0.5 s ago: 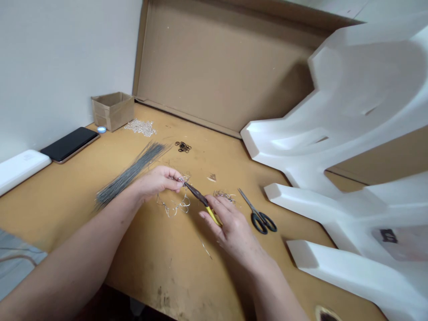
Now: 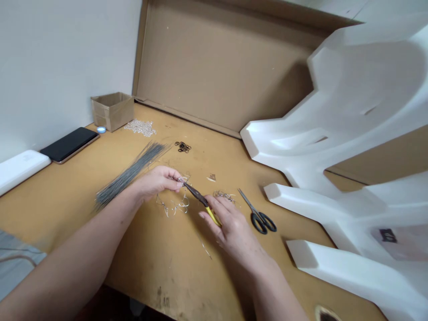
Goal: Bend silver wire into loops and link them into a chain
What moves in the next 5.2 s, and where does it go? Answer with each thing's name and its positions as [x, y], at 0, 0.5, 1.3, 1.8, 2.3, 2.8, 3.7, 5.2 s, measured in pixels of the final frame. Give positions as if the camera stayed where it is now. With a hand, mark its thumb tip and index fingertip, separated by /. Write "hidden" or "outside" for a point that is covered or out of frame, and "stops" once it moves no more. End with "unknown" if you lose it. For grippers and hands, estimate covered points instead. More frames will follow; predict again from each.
yellow-handled pliers: [207, 204] [206, 204] [207, 204] [206, 204] [206, 204] [206, 204] [206, 204] [192, 214]
silver wire loop chain: [178, 200] [178, 200] [178, 200] [178, 200] [178, 200] [179, 200] [177, 198] [179, 191]
right hand: [203, 210]/[199, 200] [203, 209]/[199, 199] [203, 209]/[199, 199] [203, 211]/[199, 200] [204, 210]/[198, 200] [203, 210]/[198, 200] [202, 210]/[198, 200] [187, 222]/[186, 205]

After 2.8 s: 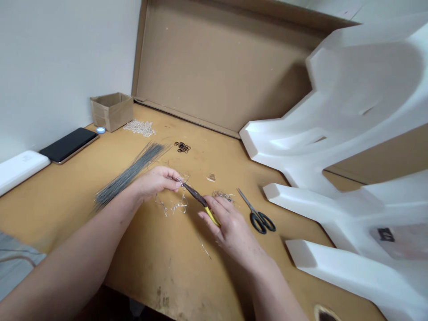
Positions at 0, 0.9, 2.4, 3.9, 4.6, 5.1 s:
yellow-handled pliers: [205, 204] [205, 204] [191, 214] stops
silver wire loop chain: [178, 200] [176, 199] [178, 191] [184, 209] stops
left hand: [181, 188]/[181, 184] [181, 189]/[183, 183] [181, 181]/[177, 181] [190, 202]/[192, 200] stops
right hand: [202, 210]/[197, 200] [201, 210]/[197, 200] [186, 222]/[186, 205] [204, 203]/[205, 216] stops

